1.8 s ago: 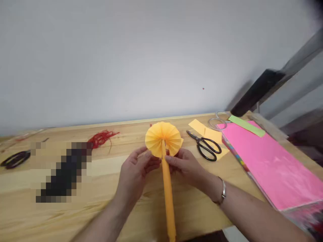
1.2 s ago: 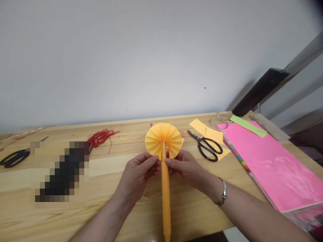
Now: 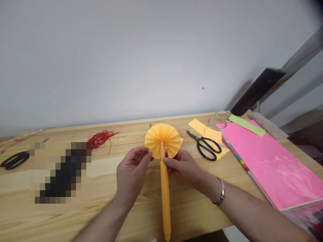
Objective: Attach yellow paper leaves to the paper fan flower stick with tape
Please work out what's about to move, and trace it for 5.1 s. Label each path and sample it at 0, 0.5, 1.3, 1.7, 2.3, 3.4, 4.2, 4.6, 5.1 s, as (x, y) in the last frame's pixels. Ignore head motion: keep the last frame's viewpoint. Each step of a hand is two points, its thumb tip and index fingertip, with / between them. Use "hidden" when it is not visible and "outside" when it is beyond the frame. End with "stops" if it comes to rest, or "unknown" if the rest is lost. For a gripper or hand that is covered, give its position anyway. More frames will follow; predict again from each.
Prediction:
yellow paper fan flower on stick: (164, 166) (165, 166) (166, 162) (165, 163) (162, 170) (164, 166) (164, 167) (156, 161) (158, 160)
left hand: (152, 153)/(148, 150) (153, 154)/(149, 150) (158, 154)/(159, 156) (167, 164)/(167, 156) (140, 145)/(141, 146) (146, 149)/(147, 149) (159, 157)/(161, 155) (149, 151)/(150, 150) (150, 151)/(155, 150)
right hand: (164, 159)/(165, 161) (164, 159)/(165, 161) (166, 156)/(167, 159) (164, 157)/(166, 160) (160, 165)/(163, 167) (163, 160)/(165, 162) (162, 160)/(162, 164) (157, 187)/(162, 188) (157, 182)/(164, 185)

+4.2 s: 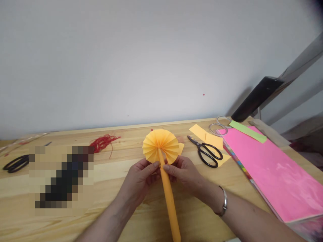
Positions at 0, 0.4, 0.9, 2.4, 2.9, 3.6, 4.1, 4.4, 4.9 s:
yellow paper fan flower on stick: (165, 173) (157, 167) (159, 166) (144, 160) (151, 164) (152, 164) (166, 171) (196, 159) (206, 160)
left hand: (160, 163)/(162, 160) (151, 157)/(151, 155) (152, 156)/(156, 156) (142, 151)/(146, 153) (152, 155)/(154, 158) (151, 156)/(152, 157) (165, 165)/(167, 163) (162, 161)/(160, 158) (188, 155)/(180, 141)
right hand: (163, 166)/(163, 170) (158, 194)/(163, 195) (157, 189)/(164, 192) (159, 234)/(172, 207) (182, 146)/(181, 148) (187, 158)/(185, 155) (164, 182)/(165, 183) (193, 164)/(202, 172) (204, 166)/(215, 176)

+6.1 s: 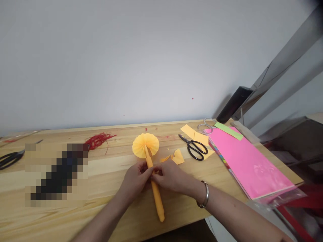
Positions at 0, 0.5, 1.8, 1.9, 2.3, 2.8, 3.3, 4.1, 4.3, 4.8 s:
thin white tape roll: (205, 129) (205, 129) (184, 150) (184, 151) (184, 152) (177, 155) (154, 156) (149, 154) (148, 154) (153, 155)
black-handled scissors: (194, 147) (194, 147) (194, 147) (194, 147) (194, 147) (194, 147) (193, 142) (209, 138) (213, 142) (213, 142)
folded yellow paper leaf: (165, 159) (172, 172) (175, 175) (175, 175) (175, 175) (175, 175) (175, 175) (175, 175) (174, 179) (181, 166)
yellow paper heart: (178, 157) (181, 154) (183, 165) (183, 165) (183, 165) (183, 165) (183, 165) (183, 165) (182, 156) (198, 140)
right hand: (154, 174)/(154, 179) (175, 167)/(176, 170) (188, 160)/(187, 166) (188, 160)/(188, 166) (186, 160)/(187, 165) (180, 168)/(176, 170) (193, 155)/(188, 151) (208, 147)/(206, 143) (176, 178)/(169, 168) (184, 156)/(175, 153)

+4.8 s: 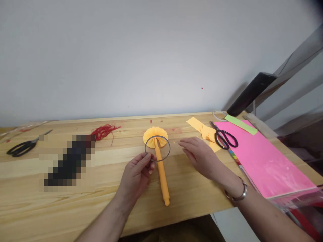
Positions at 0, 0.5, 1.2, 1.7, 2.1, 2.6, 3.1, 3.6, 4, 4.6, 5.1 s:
thin white tape roll: (157, 148) (157, 149) (158, 151) (166, 145) (166, 162) (155, 150) (155, 150) (154, 151) (158, 156) (153, 150) (157, 152)
folded yellow paper leaf: (188, 161) (200, 144) (200, 144) (200, 144) (200, 144) (198, 144) (195, 144) (168, 154) (166, 160) (159, 153) (166, 166)
left hand: (152, 156)/(152, 157) (151, 154)/(151, 154) (151, 156)/(153, 153) (139, 148)/(143, 151) (156, 146)/(162, 151) (145, 145)/(150, 151) (146, 145)/(152, 149) (157, 153)/(155, 149) (165, 159)/(161, 155) (157, 152)/(155, 148) (163, 164)/(162, 153)
right hand: (190, 150)/(181, 146) (165, 164)/(161, 149) (165, 164)/(161, 159) (174, 148)/(173, 153) (172, 147)/(172, 156) (196, 132)/(200, 138) (191, 134)/(196, 141) (166, 137)/(171, 148) (161, 147)/(167, 152) (167, 141)/(167, 137) (162, 150)/(159, 152)

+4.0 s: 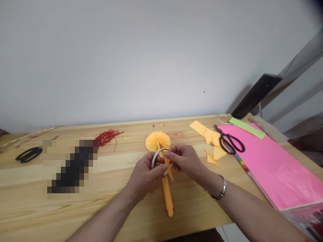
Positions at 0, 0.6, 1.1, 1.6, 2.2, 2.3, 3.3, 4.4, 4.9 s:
thin white tape roll: (161, 163) (156, 156) (159, 158) (164, 159) (167, 155) (168, 154) (181, 141) (171, 152) (170, 147)
folded yellow paper leaf: (169, 167) (161, 160) (169, 174) (173, 176) (169, 171) (168, 170) (154, 153) (154, 163) (152, 159)
left hand: (168, 165)/(164, 161) (159, 159)/(157, 154) (166, 171)/(165, 159) (171, 175)/(171, 166) (166, 171)/(165, 159) (165, 170)/(164, 159) (150, 151)/(149, 148) (164, 163)/(164, 161) (159, 158)/(159, 157)
right hand: (164, 153)/(170, 158) (170, 147)/(170, 142) (165, 156)/(162, 158) (163, 162)/(160, 160) (165, 159)/(164, 160) (165, 160)/(165, 160) (176, 144)/(176, 144) (169, 162)/(171, 163) (172, 151)/(168, 157)

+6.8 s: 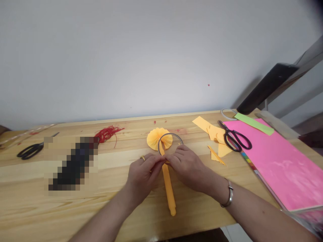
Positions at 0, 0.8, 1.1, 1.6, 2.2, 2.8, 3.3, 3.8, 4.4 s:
thin white tape roll: (171, 145) (171, 146) (170, 150) (174, 148) (179, 153) (177, 157) stops
folded yellow paper leaf: (160, 162) (163, 162) (160, 160) (157, 160) (151, 157) (157, 159) stops
left hand: (162, 162)/(169, 159) (161, 162)/(163, 166) (160, 160)/(161, 164) (161, 158)/(161, 158) (159, 155)/(159, 151) (161, 159)/(164, 154) (162, 160)/(164, 155) (162, 161)/(165, 156) (164, 160)/(165, 159)
right hand: (171, 161)/(166, 163) (171, 156)/(167, 157) (170, 154)/(166, 153) (171, 152)/(168, 155) (172, 154)/(172, 157) (169, 158)/(170, 160) stops

